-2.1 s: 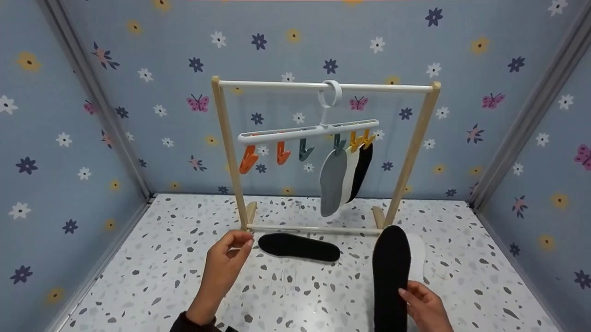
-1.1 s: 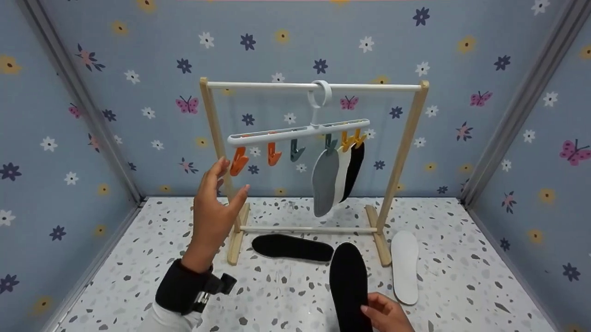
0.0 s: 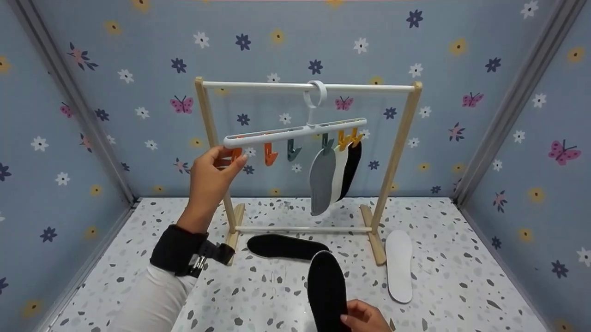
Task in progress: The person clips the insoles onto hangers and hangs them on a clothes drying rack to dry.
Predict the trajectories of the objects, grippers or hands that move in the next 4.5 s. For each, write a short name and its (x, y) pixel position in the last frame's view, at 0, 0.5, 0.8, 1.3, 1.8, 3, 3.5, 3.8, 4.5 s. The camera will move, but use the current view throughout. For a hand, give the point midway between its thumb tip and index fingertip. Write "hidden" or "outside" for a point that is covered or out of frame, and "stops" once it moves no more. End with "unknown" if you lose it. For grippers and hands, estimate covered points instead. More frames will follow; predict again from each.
black insole: (328, 300) (307, 297) (299, 293) (288, 282) (276, 268) (264, 243) (262, 240) (260, 239) (259, 236)
right hand: (333, 307) (313, 305) (304, 298) (292, 277) (279, 264) (267, 239) (266, 236) stops

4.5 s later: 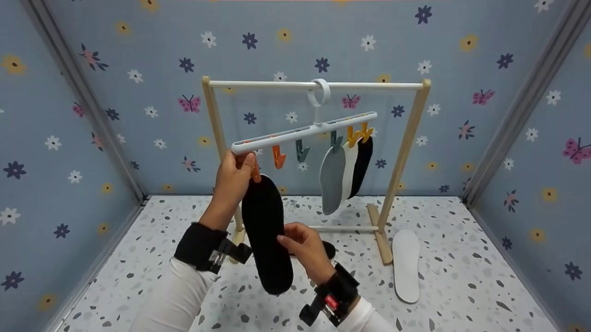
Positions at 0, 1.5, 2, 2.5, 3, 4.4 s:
black insole: (266, 234) (264, 211) (262, 211) (260, 211) (252, 194) (252, 194)
left hand: (245, 148) (243, 148) (242, 149) (243, 151) (238, 151) (276, 168)
right hand: (271, 231) (283, 240) (284, 244) (287, 245) (290, 246) (307, 236)

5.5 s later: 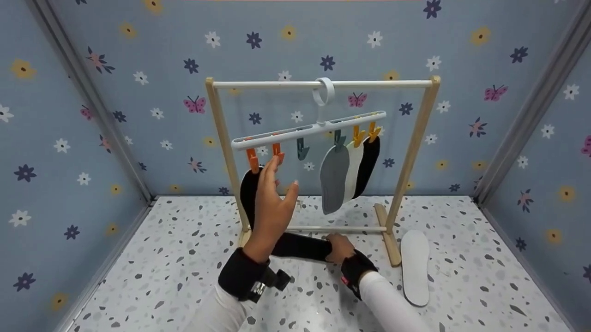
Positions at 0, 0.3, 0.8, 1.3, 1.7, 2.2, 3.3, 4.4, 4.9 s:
black insole: (297, 246) (298, 245) (301, 246) (305, 247) (305, 248) (306, 250) (308, 253) (305, 230) (304, 221)
left hand: (280, 163) (278, 159) (272, 150) (270, 145) (271, 142) (271, 142) (270, 142) (274, 140) (273, 138)
right hand: (320, 245) (320, 244) (318, 243) (320, 242) (320, 241) (319, 243) (332, 254) (315, 250) (311, 243)

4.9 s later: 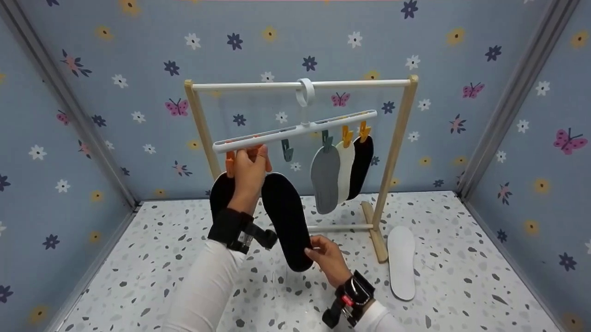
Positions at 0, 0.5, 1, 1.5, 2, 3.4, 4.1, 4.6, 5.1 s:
black insole: (287, 221) (288, 218) (286, 217) (284, 213) (281, 213) (280, 219) (249, 176) stops
left hand: (256, 140) (256, 140) (256, 141) (256, 142) (254, 145) (262, 163) (260, 170) (277, 170) unknown
right hand: (297, 243) (298, 239) (297, 238) (295, 234) (291, 234) (286, 236) (294, 235) (320, 230) (352, 235)

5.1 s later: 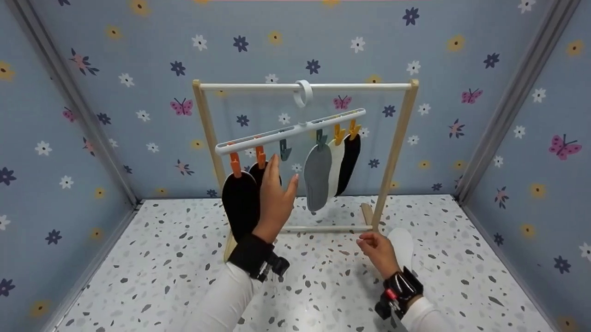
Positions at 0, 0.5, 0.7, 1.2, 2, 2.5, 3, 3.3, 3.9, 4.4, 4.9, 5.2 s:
white insole: (404, 255) (404, 255) (404, 255) (400, 262) (400, 260) (400, 266) (404, 273) (384, 278) (325, 254) (304, 234) (300, 223) (297, 218)
right hand: (352, 235) (388, 241) (400, 242) (399, 260) (403, 257) (402, 262) (405, 267) (385, 271) (330, 251) (309, 233) (303, 219) (302, 214)

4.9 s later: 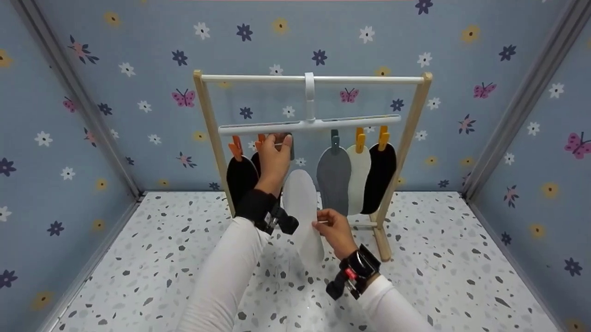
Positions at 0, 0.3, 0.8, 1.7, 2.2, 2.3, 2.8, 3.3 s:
white insole: (303, 219) (300, 214) (298, 207) (296, 199) (296, 199) (296, 199) (296, 192) (302, 186)
right hand: (307, 215) (305, 210) (302, 205) (301, 199) (299, 199) (299, 199) (308, 203) (312, 214)

